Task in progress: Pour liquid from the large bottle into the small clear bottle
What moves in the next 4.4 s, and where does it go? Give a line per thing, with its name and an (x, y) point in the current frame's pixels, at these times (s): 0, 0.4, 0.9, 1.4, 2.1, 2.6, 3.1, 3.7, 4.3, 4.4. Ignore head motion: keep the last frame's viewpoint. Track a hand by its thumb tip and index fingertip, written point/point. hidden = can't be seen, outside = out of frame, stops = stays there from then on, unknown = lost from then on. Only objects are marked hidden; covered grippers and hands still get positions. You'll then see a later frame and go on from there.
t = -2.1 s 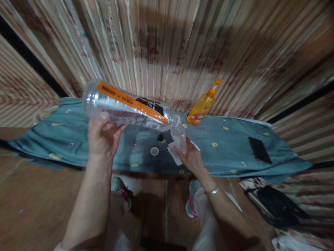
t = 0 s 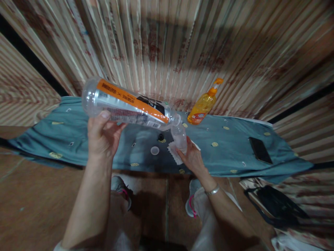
left hand: (113, 112)/(108, 106) (112, 112)/(106, 104) (111, 112)/(109, 109) (112, 112)/(108, 105) (109, 113)/(108, 113) (110, 113)/(109, 112) (110, 112)/(111, 113) (109, 113)/(107, 112) (109, 112)/(104, 106) (110, 112)/(104, 106)

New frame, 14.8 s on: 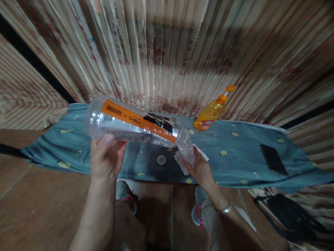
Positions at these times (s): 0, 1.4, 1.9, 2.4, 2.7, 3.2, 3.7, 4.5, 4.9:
left hand: (119, 134)/(110, 118) (117, 133)/(109, 115) (117, 133)/(109, 116) (117, 133)/(110, 120) (116, 133)/(110, 121) (117, 134)/(111, 126) (118, 134)/(111, 127) (117, 133)/(108, 117) (117, 134)/(110, 120)

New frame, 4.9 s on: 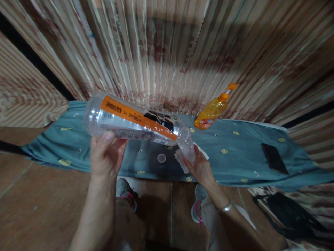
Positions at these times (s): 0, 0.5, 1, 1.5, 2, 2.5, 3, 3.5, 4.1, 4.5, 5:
left hand: (117, 131)/(110, 118) (116, 131)/(110, 114) (116, 131)/(109, 114) (117, 131)/(110, 121) (119, 131)/(111, 118) (118, 131)/(111, 117) (118, 131)/(111, 118) (118, 131)/(110, 125) stops

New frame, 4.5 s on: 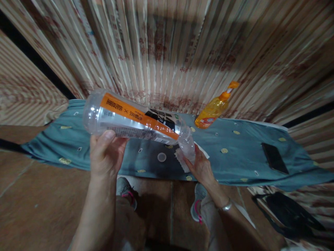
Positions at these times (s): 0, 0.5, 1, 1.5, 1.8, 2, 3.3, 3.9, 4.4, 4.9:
left hand: (117, 129)/(110, 125) (118, 128)/(111, 125) (117, 129)/(111, 123) (118, 130)/(110, 126) (116, 129)/(111, 126) (117, 130)/(109, 125) (117, 129)/(112, 122) (117, 129)/(112, 117) stops

